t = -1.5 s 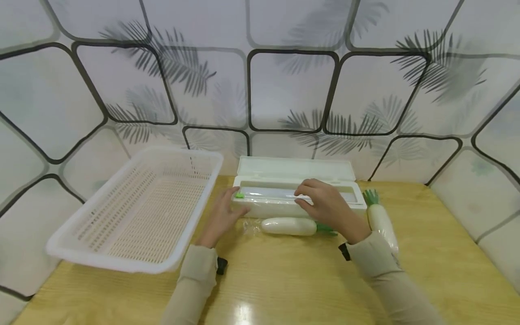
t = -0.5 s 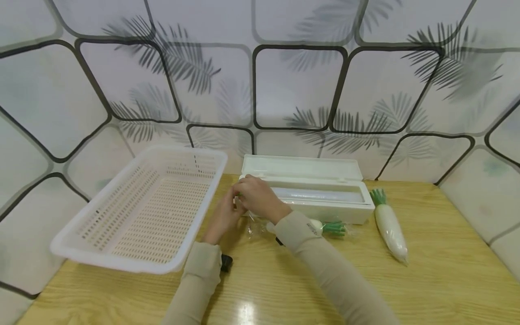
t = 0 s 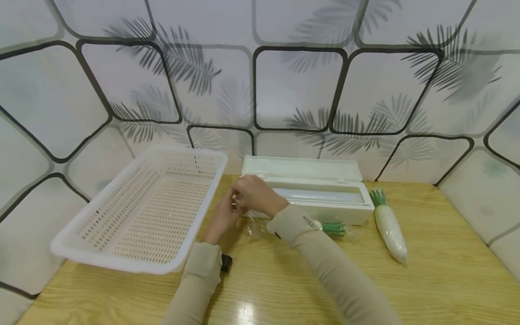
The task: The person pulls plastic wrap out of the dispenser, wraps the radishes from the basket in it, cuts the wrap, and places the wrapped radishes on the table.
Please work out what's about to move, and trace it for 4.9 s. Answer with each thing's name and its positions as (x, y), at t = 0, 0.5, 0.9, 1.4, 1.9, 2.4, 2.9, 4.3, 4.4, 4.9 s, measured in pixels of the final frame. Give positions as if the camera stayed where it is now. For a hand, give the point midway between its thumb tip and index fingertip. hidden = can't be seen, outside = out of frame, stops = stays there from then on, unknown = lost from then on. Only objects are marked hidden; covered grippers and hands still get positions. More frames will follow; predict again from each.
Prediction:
sheet of clear plastic wrap: (260, 225) (260, 225) (260, 225) (260, 225) (260, 225) (260, 225) (260, 225) (306, 221) stops
green sliding cutter tab: (244, 196) (244, 196) hidden hidden hidden hidden (371, 203) hidden hidden hidden
left hand: (243, 198) (246, 197) (244, 195) (244, 195) (245, 195) (243, 195) (250, 196) (255, 201) stops
right hand: (239, 197) (239, 196) (257, 197) (306, 202) (361, 206) (365, 207) (362, 206) (358, 207) (358, 207) (358, 211)

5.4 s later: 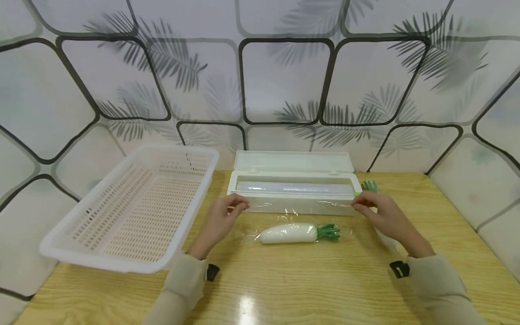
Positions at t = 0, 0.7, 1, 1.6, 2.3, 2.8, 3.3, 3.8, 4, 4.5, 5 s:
white radish with green top: (297, 233) (297, 233) (297, 233) (297, 233) (297, 233) (297, 233) (297, 233) (299, 229) (301, 225) (306, 228) (300, 228)
sheet of clear plastic wrap: (298, 218) (300, 226) (301, 232) (302, 239) (298, 240) (298, 238) (299, 236) (298, 231) stops
left hand: (247, 203) (249, 224) (249, 237) (247, 253) (247, 256) (246, 250) (261, 236) (260, 234) (262, 228) (262, 228) (260, 224)
right hand: (351, 207) (358, 218) (359, 223) (359, 233) (350, 245) (350, 242) (339, 230) (334, 229) (339, 222) stops

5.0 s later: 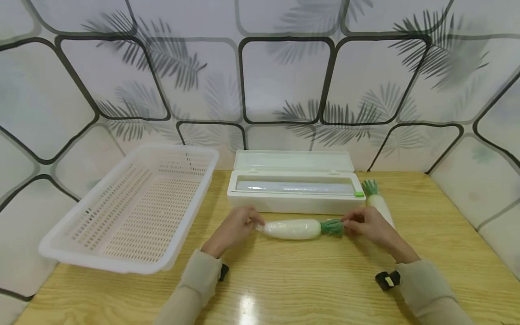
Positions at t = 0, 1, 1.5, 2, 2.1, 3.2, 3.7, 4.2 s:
white radish with green top: (301, 228) (304, 226) (328, 222) (364, 218) (373, 215) (410, 212) (405, 214) (400, 217)
sheet of clear plastic wrap: (301, 228) (304, 226) (328, 222) (364, 218) (373, 215) (410, 212) (405, 214) (400, 217)
left hand: (260, 224) (271, 232) (295, 234) (334, 239) (345, 239) (427, 255) unknown
right hand: (342, 224) (343, 215) (367, 205) (396, 191) (403, 184) (400, 173) unknown

